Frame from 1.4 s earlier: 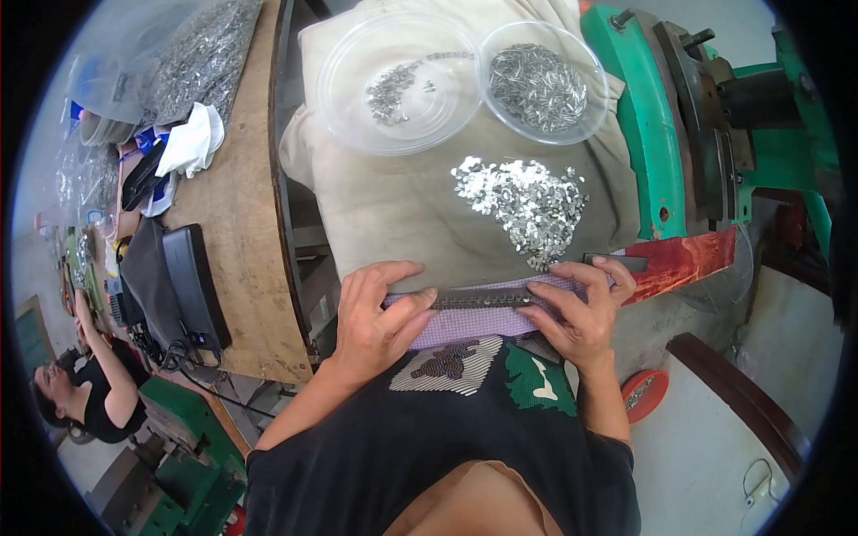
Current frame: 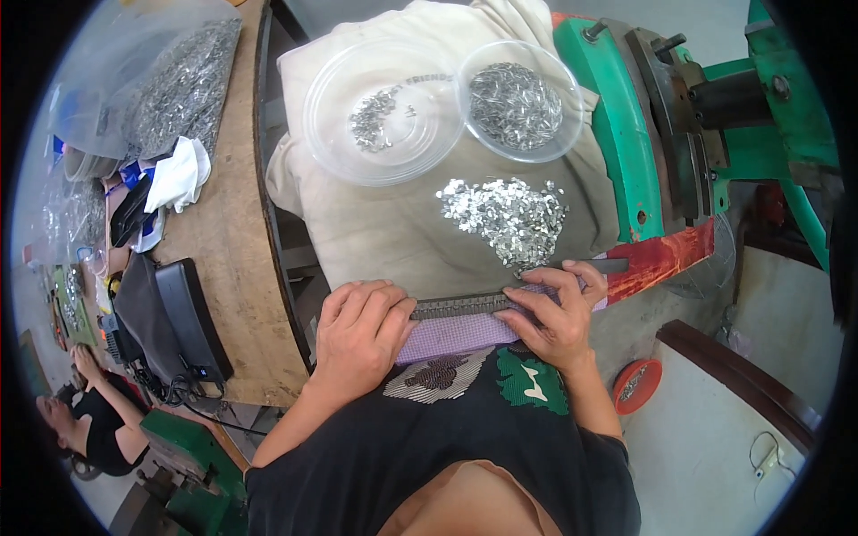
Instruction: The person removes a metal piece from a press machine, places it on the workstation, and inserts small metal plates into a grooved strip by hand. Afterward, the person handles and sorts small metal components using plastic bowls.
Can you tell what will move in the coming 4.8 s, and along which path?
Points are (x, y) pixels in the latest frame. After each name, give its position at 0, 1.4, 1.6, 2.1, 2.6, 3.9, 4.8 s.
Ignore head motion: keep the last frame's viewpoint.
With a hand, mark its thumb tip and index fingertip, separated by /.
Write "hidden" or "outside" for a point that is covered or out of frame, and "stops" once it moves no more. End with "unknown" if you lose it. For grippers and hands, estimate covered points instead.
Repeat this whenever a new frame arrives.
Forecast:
dark grooved metal strip: (459, 306) hidden hidden (474, 315) stops
left hand: (406, 326)/(408, 305) (513, 302)/(500, 292) (502, 305)/(487, 295) (474, 282)/(458, 277) (471, 277)/(454, 275) (456, 260)/(445, 261) (631, 292)/(618, 205)
right hand: (500, 316)/(513, 295) (539, 286)/(548, 285) (530, 293)/(540, 290) (557, 184)/(561, 165) (480, 124)/(472, 103) (483, 122)/(479, 116) outside/(583, 3)

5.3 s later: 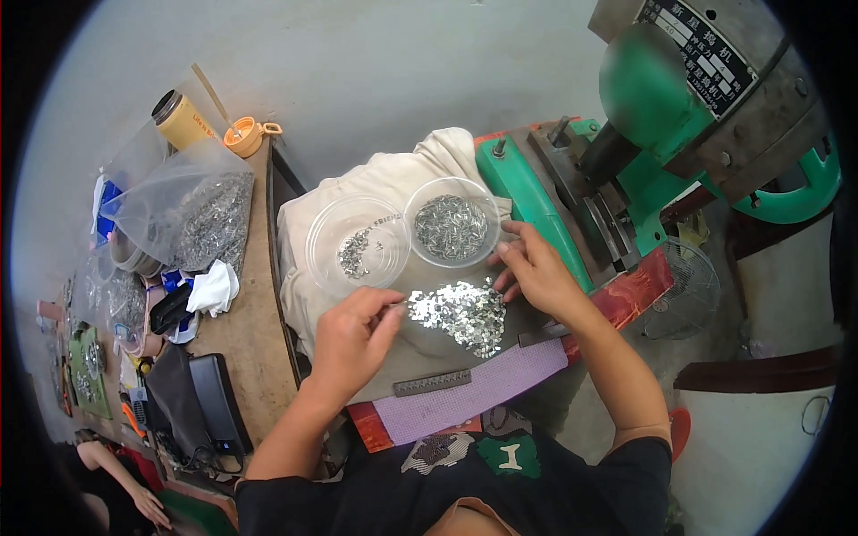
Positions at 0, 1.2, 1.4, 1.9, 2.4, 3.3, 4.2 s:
small clear plastic bowl full of metal pins: (452, 224) (501, 340) (477, 360) (461, 327) (459, 338) (461, 332) (439, 321)
left hand: (405, 317)/(403, 297) (423, 348)/(456, 300) (428, 346)/(464, 309) (409, 316)/(446, 290) (393, 321)/(427, 280) (401, 341)/(428, 282) (388, 329)/(414, 272)
right hand: (499, 245)/(499, 227) (542, 364)/(535, 309) (525, 373)/(520, 321) (550, 315)/(511, 269) (564, 310)/(508, 264) (563, 294)/(504, 253) (540, 286)/(492, 245)

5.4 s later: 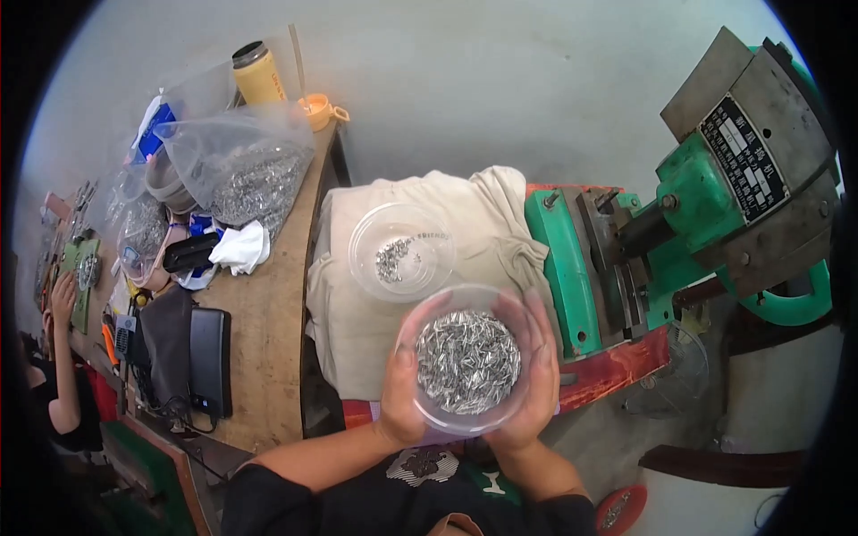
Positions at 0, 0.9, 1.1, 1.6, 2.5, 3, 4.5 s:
left hand: (399, 337)/(441, 292) (398, 346)/(445, 290) (398, 351)/(444, 295) (404, 352)/(448, 292) (420, 349)/(452, 286) (422, 350)/(457, 287) (458, 310)/(467, 300)
right hand: (548, 338)/(521, 288) (551, 344)/(526, 287) (552, 356)/(530, 294) (556, 346)/(531, 289) (565, 344)/(539, 286) (568, 343)/(543, 285) (560, 376)/(557, 318)

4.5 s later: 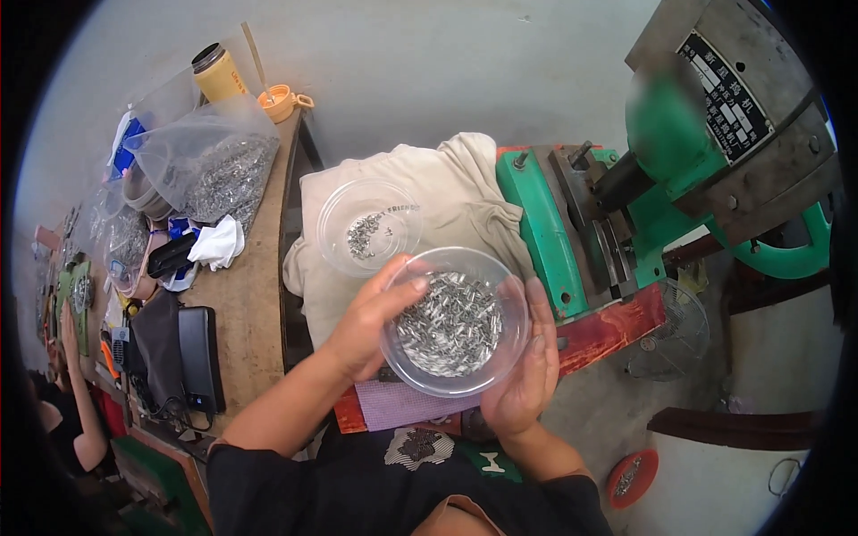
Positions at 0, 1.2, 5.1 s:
small clear plastic bowl full of metal pins: (452, 322) (485, 228) (462, 225)
left hand: (426, 281)/(438, 270) (532, 209)/(517, 217) (328, 444)/(318, 423)
right hand: (540, 342)/(535, 281) (525, 248)/(523, 230) unknown

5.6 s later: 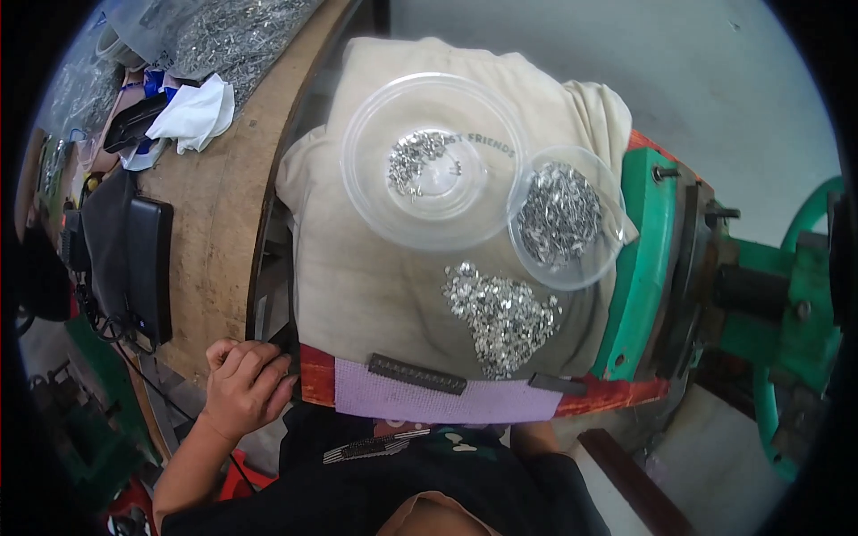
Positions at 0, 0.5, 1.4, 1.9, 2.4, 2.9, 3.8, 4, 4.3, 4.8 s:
left hand: (286, 380)/(284, 362) (341, 367)/(346, 335) (352, 372)/(354, 353) (351, 378)/(365, 355) (353, 375)/(365, 352) (350, 370)/(363, 348) (355, 356)/(364, 343) (444, 295)/(456, 300) (589, 206)/(575, 239) (628, 192)/(607, 221)

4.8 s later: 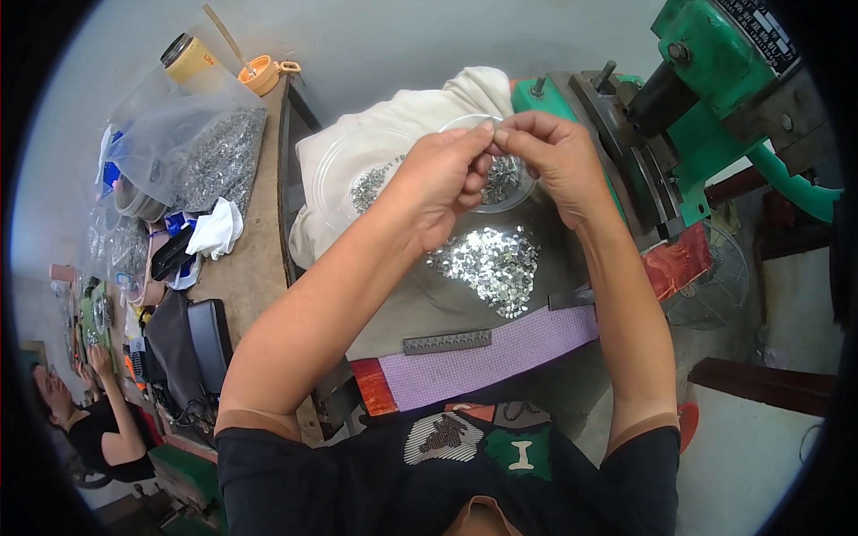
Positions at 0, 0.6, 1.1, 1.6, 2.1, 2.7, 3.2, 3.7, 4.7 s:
dark grooved metal strip: (446, 343) (446, 343) (446, 343) (446, 343) (446, 343) (420, 350) (417, 352) (419, 352) (424, 351)
left hand: (490, 121)/(492, 148) (504, 101)/(497, 129) (505, 99)/(499, 137) (449, 199)/(479, 214) (402, 378)/(394, 353) (423, 370)/(409, 353) stops
right hand: (495, 136)/(490, 136) (505, 128)/(498, 125) (507, 114)/(502, 112) (494, 204)/(492, 192) (457, 326)/(456, 314) (431, 344)/(434, 336) (429, 349)/(436, 339) (434, 352)/(436, 338) (447, 349)/(450, 336)

